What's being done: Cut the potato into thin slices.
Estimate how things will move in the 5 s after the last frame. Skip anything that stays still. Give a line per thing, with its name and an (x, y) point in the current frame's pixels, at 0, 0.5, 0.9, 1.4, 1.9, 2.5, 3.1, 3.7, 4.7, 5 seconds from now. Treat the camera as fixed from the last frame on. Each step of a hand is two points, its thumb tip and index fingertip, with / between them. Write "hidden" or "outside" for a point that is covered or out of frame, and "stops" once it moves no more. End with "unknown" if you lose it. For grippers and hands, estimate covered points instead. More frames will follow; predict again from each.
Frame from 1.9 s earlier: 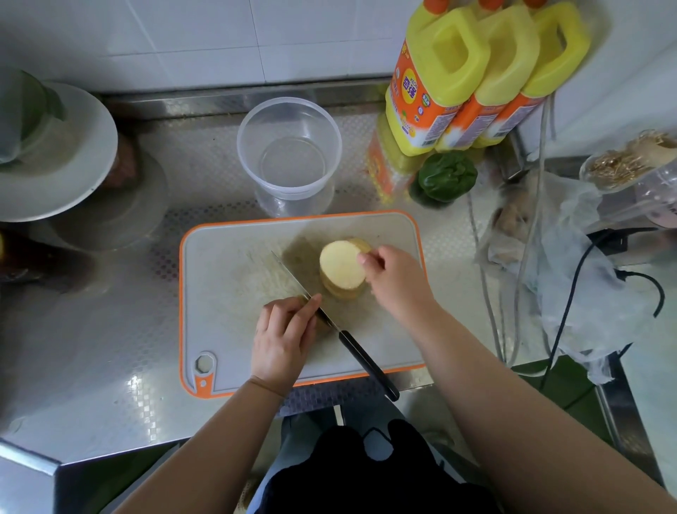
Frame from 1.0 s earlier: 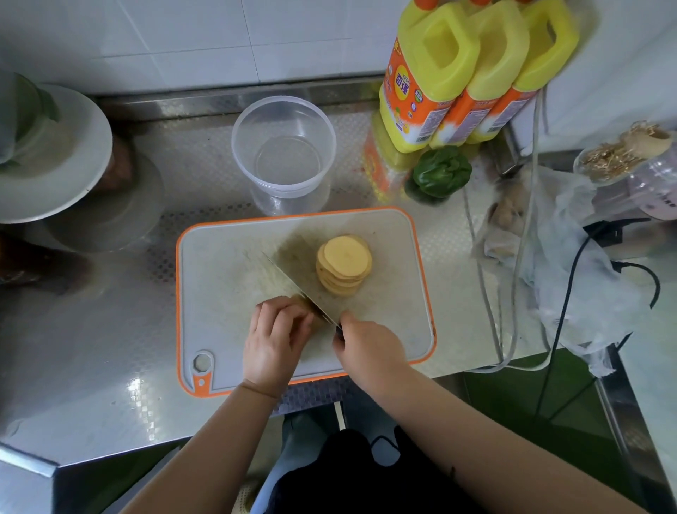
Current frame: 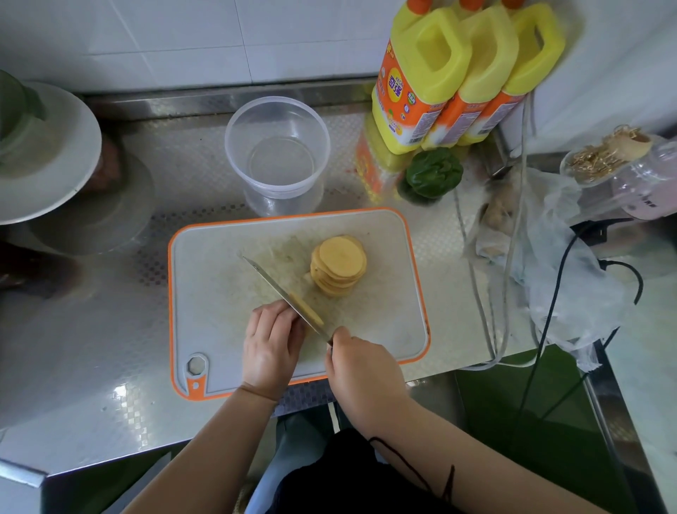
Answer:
round potato slice: hidden hidden hidden hidden (311, 300) (341, 257) stops
left hand: (298, 312)/(298, 305) (298, 313)/(293, 306) (299, 312)/(295, 305) (297, 311)/(304, 296) (298, 311)/(304, 296) (298, 312)/(304, 295) (292, 319)/(288, 318) (299, 316)/(300, 310) stops
right hand: (336, 391)/(342, 371) (328, 339)/(327, 338) (328, 338)/(330, 338) (316, 336)/(330, 334) (326, 306)/(327, 299) (364, 266)/(369, 278) (325, 326)/(329, 318) (336, 362)/(343, 359) (328, 338)/(327, 334) (331, 333)/(331, 329)

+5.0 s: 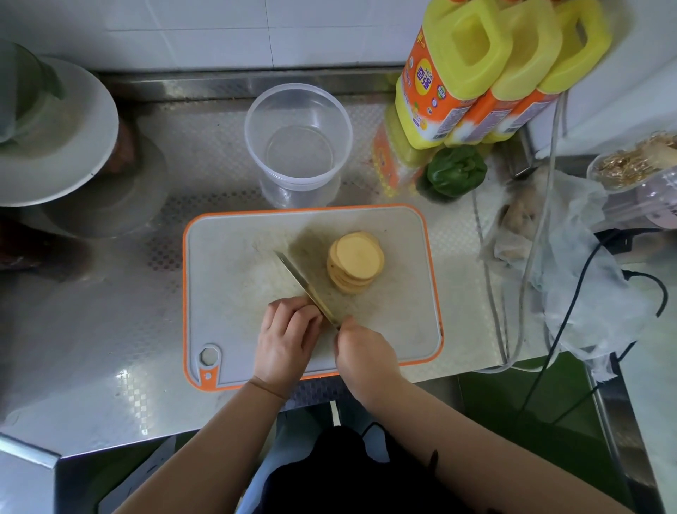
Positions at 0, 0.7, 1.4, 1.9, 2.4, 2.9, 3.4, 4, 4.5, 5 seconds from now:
round potato slice: hidden (332, 304) (359, 254) stops
left hand: (314, 310)/(314, 307) (315, 308)/(321, 292) (313, 308)/(320, 292) (318, 313)/(311, 316) (317, 313)/(316, 310) (316, 313)/(315, 311) (315, 312)/(311, 309) (316, 312)/(313, 311) (316, 310)/(318, 294) (318, 309)/(319, 293)
right hand: (344, 330)/(344, 326) (332, 300)/(339, 298) (379, 255)/(391, 276) (344, 321)/(348, 318) (349, 364)/(360, 364) (351, 381)/(357, 369) (340, 328)/(344, 331) (344, 331)/(344, 331) (336, 314)/(348, 325) (340, 296)/(344, 294)

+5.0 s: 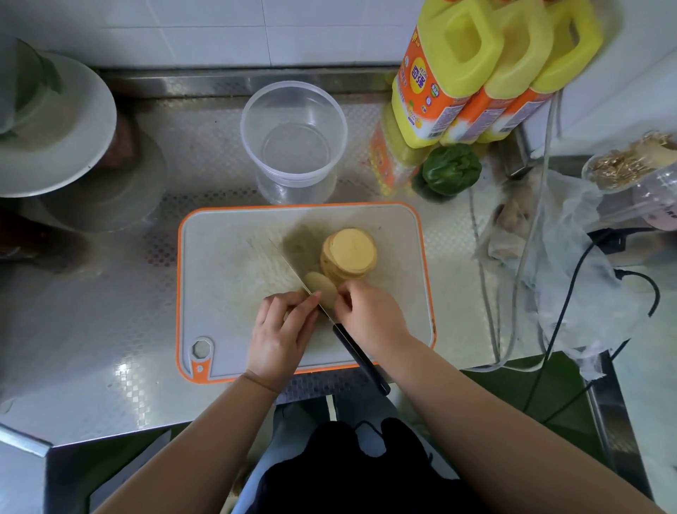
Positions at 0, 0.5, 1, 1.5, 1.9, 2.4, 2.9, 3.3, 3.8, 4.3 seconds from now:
round potato slice: (322, 288) (351, 249) (353, 250) (353, 250) (353, 250) (353, 250) (353, 250) (353, 250) (353, 250) hidden
round potato slice: hidden hidden hidden hidden hidden hidden hidden hidden (327, 300) (348, 255)
left hand: (311, 304)/(312, 288) (311, 304)/(313, 288) (310, 306)/(304, 309) (306, 304)/(306, 303) (311, 305)/(311, 303) (318, 307)/(315, 305) (308, 307)/(307, 303) (307, 306)/(309, 290) (308, 303)/(314, 288) (307, 304)/(314, 287)
right hand: (333, 292)/(337, 290) (369, 256)/(376, 266) (331, 328)/(340, 318) (337, 352)/(346, 352) (340, 341)/(349, 344) (340, 322)/(346, 324) (330, 323)/(337, 325) (337, 325)/(339, 320) (326, 305)/(329, 297) (365, 263)/(363, 268)

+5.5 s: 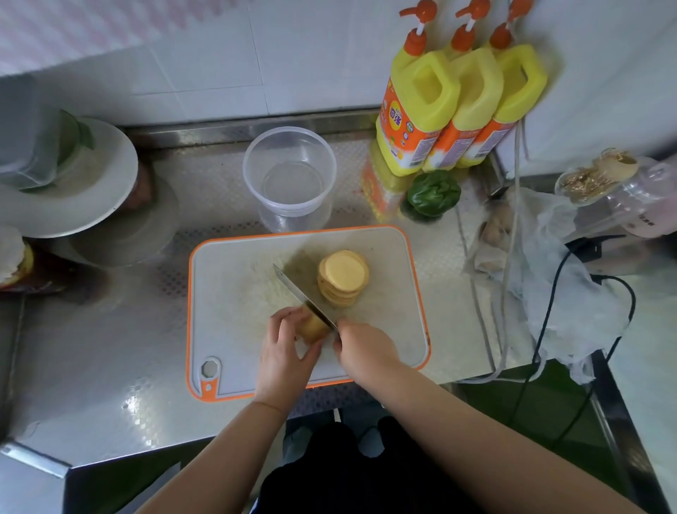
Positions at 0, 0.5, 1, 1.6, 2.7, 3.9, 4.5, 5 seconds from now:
black-handled kitchen knife: (318, 313) (321, 313) (320, 312) (322, 317) (306, 330) (307, 330) (310, 321) (313, 320)
potato: (311, 325) (312, 324) (312, 328) (306, 327) (296, 333) stops
left hand: (318, 341)/(307, 315) (314, 326)/(307, 320) (327, 337)/(310, 327) (308, 325)/(304, 325) stops
right hand: (336, 333)/(340, 329) (339, 334)/(342, 333) (336, 331)/(341, 336) (335, 336)/(339, 334) (332, 348)/(332, 348) (340, 358)/(335, 352) (336, 340)/(335, 326) (318, 323)/(337, 333)

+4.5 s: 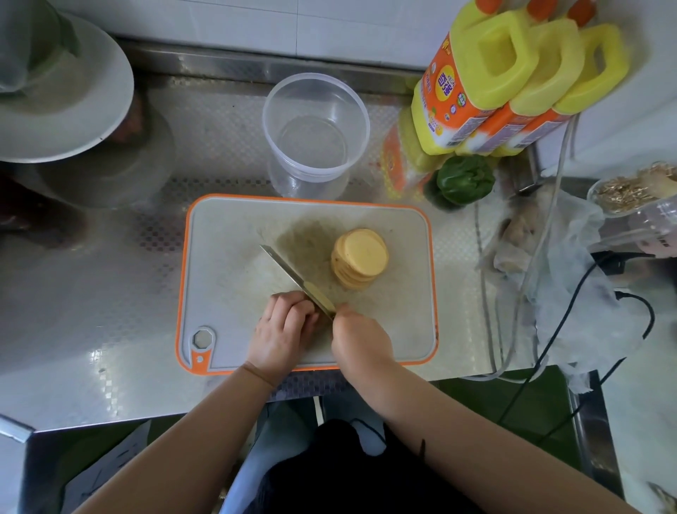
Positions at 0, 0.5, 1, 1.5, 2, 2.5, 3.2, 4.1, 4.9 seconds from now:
black-handled kitchen knife: (317, 301) (323, 302) (326, 310) (320, 303) (319, 318) (316, 317) (316, 309) (326, 307) (317, 316)
round potato slice: (319, 296) (326, 290) (334, 284) (340, 277) stops
left hand: (311, 307)/(309, 304) (316, 309)/(317, 289) (316, 306)/(317, 287) (315, 307)/(311, 298) (309, 307)/(309, 298) (307, 309)/(307, 299) (309, 305)/(310, 297) (316, 311)/(311, 310) (316, 312)/(312, 302)
right hand: (343, 325)/(343, 309) (331, 307)/(346, 319) (347, 289)/(346, 290) (334, 335)/(341, 319) (337, 366)/(343, 356) (335, 364)/(344, 361) (339, 333)/(340, 334) (337, 323)/(345, 327) (340, 357)/(346, 353)

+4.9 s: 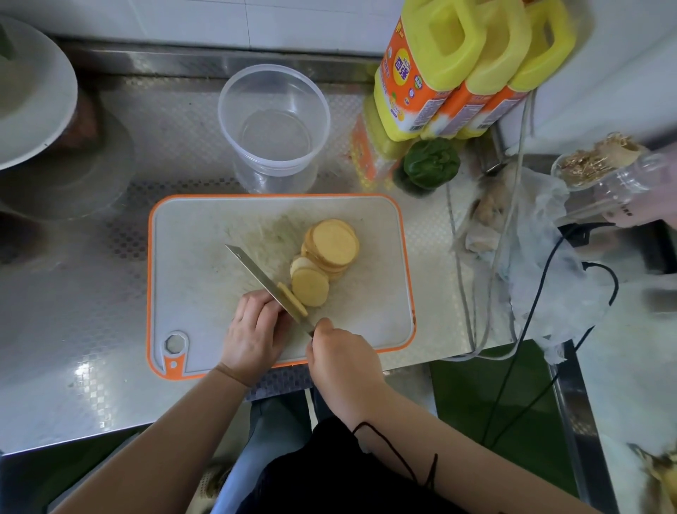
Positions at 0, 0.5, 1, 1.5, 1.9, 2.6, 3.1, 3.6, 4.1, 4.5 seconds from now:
black-handled kitchen knife: (290, 309) (296, 302) (304, 297) (292, 313) (290, 309) (302, 300) (293, 313) (291, 309) stops
right hand: (316, 348)/(322, 344) (315, 324)/(316, 324) (315, 320)/(321, 325) (319, 373)/(325, 364) (319, 367)/(324, 357) (316, 320)/(323, 323) (316, 338)/(321, 341) (326, 338)/(324, 339) (312, 329)/(317, 330) (315, 330)/(318, 333)

